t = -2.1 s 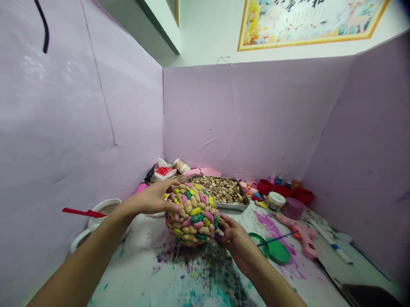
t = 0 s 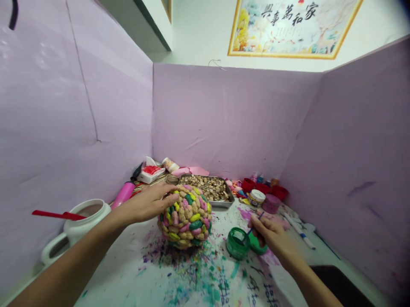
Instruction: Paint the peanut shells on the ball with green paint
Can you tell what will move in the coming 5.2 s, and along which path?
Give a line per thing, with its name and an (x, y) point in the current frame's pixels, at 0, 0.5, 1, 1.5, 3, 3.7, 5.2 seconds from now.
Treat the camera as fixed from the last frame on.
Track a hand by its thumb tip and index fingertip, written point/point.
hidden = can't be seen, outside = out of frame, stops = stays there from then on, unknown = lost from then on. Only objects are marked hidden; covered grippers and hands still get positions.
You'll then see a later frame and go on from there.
ball covered in painted peanut shells: (185, 217) (185, 217) (186, 217) (186, 217) (176, 209) (168, 205) (168, 211)
thin blue paintbrush: (252, 226) (252, 227) (259, 226) (258, 228) (258, 227) (262, 226) (270, 228)
left hand: (181, 196)/(188, 189) (181, 196)/(189, 189) (180, 196)/(184, 188) (181, 196)/(184, 188) (167, 192)/(165, 193) (158, 189)/(162, 190) (154, 198)/(157, 202)
right hand: (248, 215)/(251, 229) (250, 217)/(254, 233) (253, 215)/(258, 233) (253, 216)/(258, 235) (253, 216)/(260, 237) (252, 216)/(255, 235) (191, 219)/(193, 225)

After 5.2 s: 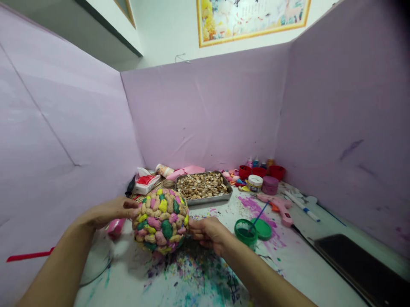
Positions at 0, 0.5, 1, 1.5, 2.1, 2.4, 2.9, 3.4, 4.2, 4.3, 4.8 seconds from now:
ball covered in painted peanut shells: (161, 221) (173, 194) (176, 192) (172, 206) (172, 217) (173, 216) (172, 215) (174, 216) stops
thin blue paintbrush: (259, 216) (259, 216) (259, 216) (259, 216) (259, 216) (259, 216) (259, 216) (236, 215) (238, 214) (238, 213) (240, 211)
left hand: (142, 212)/(149, 214) (150, 207)/(152, 176) (154, 205)/(151, 177) (150, 215)/(154, 188) (145, 223)/(156, 196) (149, 222)/(157, 195) (148, 219)/(156, 192) (149, 221)/(159, 193) stops
right hand: (188, 222)/(191, 228) (201, 204)/(200, 198) (209, 211)/(201, 194) (203, 231)/(191, 210) (200, 236)/(197, 222) (291, 189)/(317, 182) (247, 194)/(250, 203) (234, 204)/(241, 217) (236, 204)/(247, 219) (236, 202)/(247, 218) (238, 199)/(248, 214)

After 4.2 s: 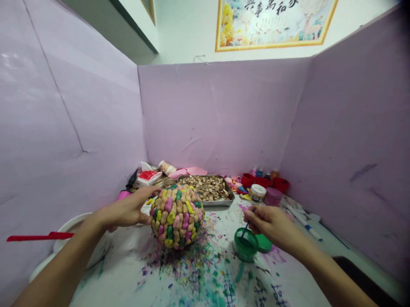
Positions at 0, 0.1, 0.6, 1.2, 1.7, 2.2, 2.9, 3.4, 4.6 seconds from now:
thin blue paintbrush: (248, 223) (248, 222) (250, 220) (249, 199) (222, 204) (223, 209) (228, 207) (226, 210) (232, 210)
left hand: (150, 219)/(163, 191) (150, 220)/(163, 190) (152, 219)/(164, 190) (159, 223)/(168, 196) (158, 223)/(168, 194) (159, 221)/(169, 195) (162, 222)/(172, 190) stops
right hand: (242, 211)/(251, 228) (242, 209)/(251, 228) (244, 207)/(253, 223) (273, 187)/(263, 193) (240, 197)/(231, 204) (238, 198)/(230, 210) (238, 198)/(231, 207) (234, 205)/(227, 215) (237, 204)/(229, 214)

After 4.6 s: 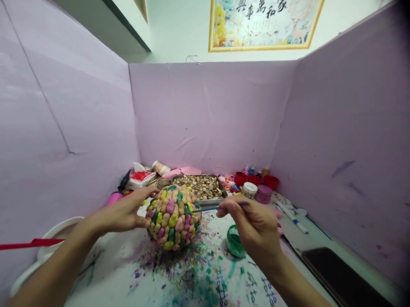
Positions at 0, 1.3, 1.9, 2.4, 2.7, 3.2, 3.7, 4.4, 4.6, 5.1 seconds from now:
ball covered in painted peanut shells: (173, 217) (174, 218) (165, 213) (159, 210) (158, 210) (158, 210) (161, 211) (173, 205) (173, 210) (174, 217)
thin blue paintbrush: (216, 208) (218, 210) (238, 192) (230, 202) (224, 203) hidden hidden hidden hidden hidden
left hand: (154, 222)/(164, 191) (152, 221)/(162, 194) (140, 215)/(153, 190) (136, 214)/(150, 187) (136, 215)/(149, 188) (135, 214)/(149, 189) (137, 214)/(150, 190) (150, 201)/(156, 181) (147, 202)/(157, 185) (143, 205)/(162, 191)
right hand: (227, 202)/(220, 212) (227, 206)/(221, 216) (254, 180)/(246, 188) (240, 186)/(232, 199) (231, 193)/(223, 202) (218, 197)/(212, 192) (204, 204)/(199, 199) (218, 196)/(213, 194) (214, 201)/(209, 198) (211, 205)/(206, 198)

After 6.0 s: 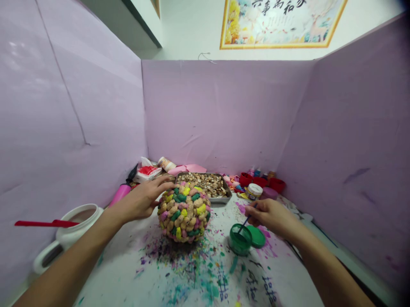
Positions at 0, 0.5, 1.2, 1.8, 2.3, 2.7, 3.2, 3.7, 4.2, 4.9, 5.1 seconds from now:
thin blue paintbrush: (246, 221) (243, 215) (244, 220) (243, 220) (243, 219) (259, 207) (235, 207) (231, 210) (229, 210) (228, 210) (223, 216)
right hand: (244, 205)/(249, 220) (246, 203)/(249, 217) (242, 208)/(248, 224) (240, 209)/(246, 224) (240, 208)/(246, 224) (260, 189)/(261, 206) (249, 205)/(241, 211) (243, 207)/(236, 214) (241, 208)/(234, 216) (238, 212)/(231, 219) (233, 221)/(226, 227)

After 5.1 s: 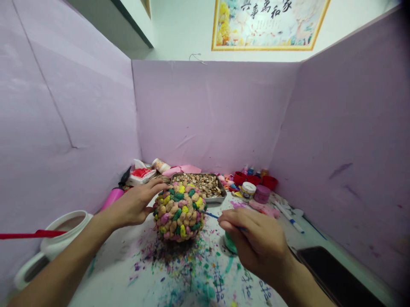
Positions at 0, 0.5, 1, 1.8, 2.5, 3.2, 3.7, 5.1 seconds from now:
thin blue paintbrush: (217, 217) (217, 215) (220, 212) (222, 209) (225, 208) (224, 208) (225, 209) hidden
left hand: (153, 204)/(172, 189) (153, 205)/(172, 188) (153, 204)/(173, 188) (152, 204)/(171, 189) (150, 203)/(171, 188) (154, 203)/(173, 190) (152, 204)/(171, 189) (149, 199)/(161, 186)
right hand: (226, 222)/(219, 228) (227, 220)/(220, 225) (232, 210)/(225, 220) (234, 205)/(228, 215) (234, 202)/(228, 214) (236, 206)/(229, 215) (234, 207)/(228, 217) (219, 206)/(220, 191)

